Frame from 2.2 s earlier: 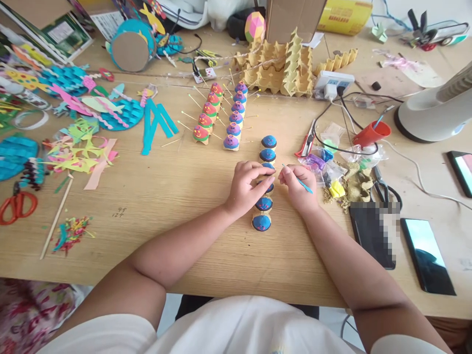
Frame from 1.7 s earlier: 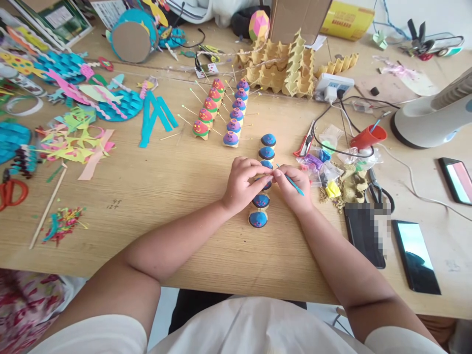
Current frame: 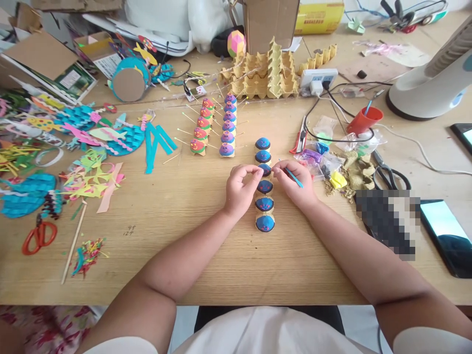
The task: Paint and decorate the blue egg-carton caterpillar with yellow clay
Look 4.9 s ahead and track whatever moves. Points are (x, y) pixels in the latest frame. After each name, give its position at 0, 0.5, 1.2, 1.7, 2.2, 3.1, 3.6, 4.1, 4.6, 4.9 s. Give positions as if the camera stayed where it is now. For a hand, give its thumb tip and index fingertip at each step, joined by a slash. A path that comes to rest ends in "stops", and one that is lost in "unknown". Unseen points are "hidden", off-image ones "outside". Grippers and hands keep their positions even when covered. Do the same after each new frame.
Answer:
blue egg-carton caterpillar: (264, 185) (264, 185) (264, 185) (264, 185) (264, 185) (264, 185) (265, 196) stops
thin blue sculpting tool: (292, 177) (292, 175) (293, 178) (290, 175) (294, 176) (286, 176) (289, 175) (285, 177) (291, 167) (295, 168)
left hand: (260, 170)/(260, 172) (259, 168)/(260, 172) (258, 165)/(260, 169) (258, 165)/(259, 168) (252, 161)/(255, 172) (259, 165)/(258, 171) stops
right hand: (268, 167)/(273, 176) (273, 166)/(274, 174) (275, 164)/(273, 174) (272, 166)/(271, 171) (279, 161)/(276, 173) (274, 165)/(269, 169) (277, 165)/(272, 167) (277, 166)/(273, 170) (278, 159)/(276, 164) (280, 157)/(280, 162)

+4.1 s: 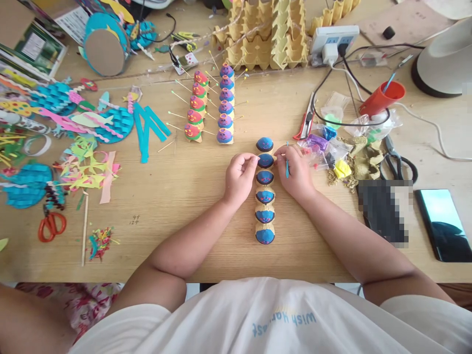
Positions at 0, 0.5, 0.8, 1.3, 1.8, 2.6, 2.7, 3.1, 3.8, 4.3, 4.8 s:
thin blue sculpting tool: (287, 167) (294, 158) (298, 158) stops
left hand: (257, 155)/(257, 159) (257, 155)/(257, 158) (258, 156)/(259, 158) (263, 160)/(262, 159) (263, 161)/(259, 162) (266, 162)/(258, 162) (266, 163)/(258, 162) (258, 158)/(252, 155) (265, 164)/(253, 150) stops
right hand: (279, 155)/(274, 159) (280, 149)/(278, 153) (283, 147)/(283, 151) stops

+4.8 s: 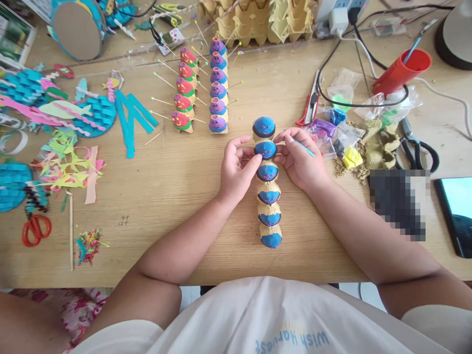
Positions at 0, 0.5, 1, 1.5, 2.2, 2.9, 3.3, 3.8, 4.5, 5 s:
thin blue sculpting tool: (303, 147) (302, 146) (301, 147) (299, 149) (303, 146) (301, 146) (290, 157) (289, 163) (291, 162) (293, 162)
left hand: (264, 152)/(249, 140) (264, 152)/(249, 141) (263, 152)/(248, 141) (263, 153)/(249, 142) (265, 153)/(250, 140) (255, 148)/(248, 141) (256, 148)/(253, 142) (264, 154)/(262, 147) (265, 155)/(265, 156) (263, 153)/(264, 156)
right hand: (284, 133)/(284, 137) (283, 133)/(283, 137) (282, 133)/(282, 138) (280, 135)/(280, 140) (284, 133)/(283, 139) (283, 135)/(281, 139) (273, 146)/(270, 150) (266, 153)/(262, 154) (265, 158)/(267, 158) (267, 155)/(268, 158)

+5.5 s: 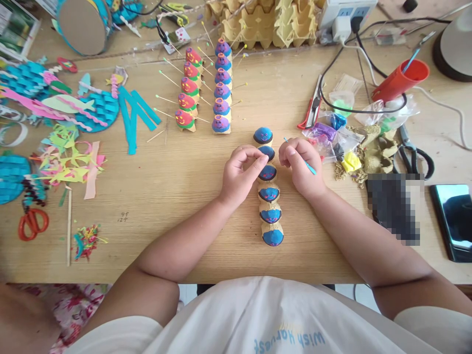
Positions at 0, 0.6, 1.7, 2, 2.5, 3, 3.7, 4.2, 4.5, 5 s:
thin blue sculpting tool: (305, 162) (298, 162) (304, 160) (301, 159) (293, 160) (309, 156) (309, 155) (310, 155) (306, 156) (305, 156)
left hand: (266, 156)/(263, 159) (271, 161)/(271, 156) (260, 150)/(265, 150) (254, 146)/(259, 151) (259, 149)/(261, 151) (255, 146)/(259, 149) (250, 144)/(253, 156) (262, 151)/(260, 152) (270, 158)/(265, 157) (270, 160)/(266, 153)
right hand: (286, 146)/(285, 162) (272, 156)/(275, 165) (283, 143)/(279, 157) (285, 141)/(284, 157) (277, 147)/(278, 157) (292, 135)/(287, 146) (291, 135)/(288, 147) (293, 134)/(288, 145) (290, 138)/(285, 149) (290, 139)/(285, 150)

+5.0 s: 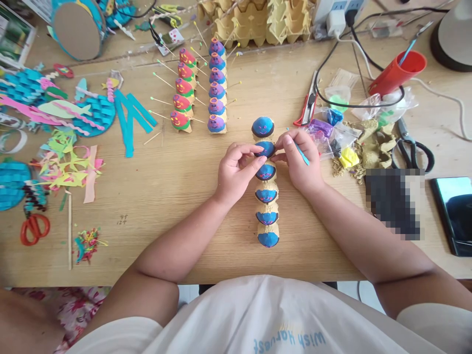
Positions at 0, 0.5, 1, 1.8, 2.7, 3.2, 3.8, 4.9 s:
thin blue sculpting tool: (301, 152) (299, 155) (299, 155) (296, 155) (301, 153) (300, 150) (292, 163) (294, 162)
left hand: (266, 158)/(261, 151) (263, 159)/(245, 138) (264, 159)/(241, 135) (262, 157)/(241, 135) (249, 146)/(246, 139) (251, 143)/(251, 140) (263, 151)/(264, 150) (261, 147)/(256, 152)
right hand: (284, 136)/(281, 147) (283, 139)/(277, 148) (284, 139)/(277, 148) (282, 142)/(276, 150) (285, 137)/(279, 145) (282, 136)/(280, 141) (268, 152)/(265, 153) (276, 149)/(267, 140)

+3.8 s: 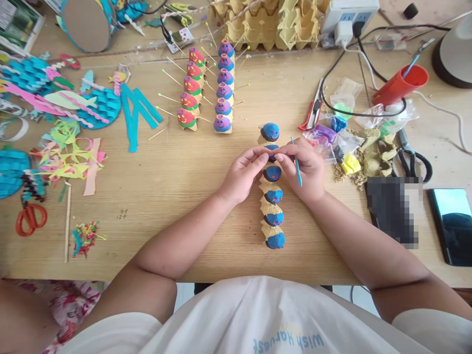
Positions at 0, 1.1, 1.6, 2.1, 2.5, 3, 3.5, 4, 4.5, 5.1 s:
blue egg-carton caterpillar: (273, 185) (270, 183) (267, 182) stops
thin blue sculpting tool: (297, 167) (298, 166) (309, 157) (302, 157) (301, 153) stops
right hand: (274, 155)/(271, 155) (282, 152)/(273, 143) (283, 149)/(285, 153) (275, 152)/(283, 157) stops

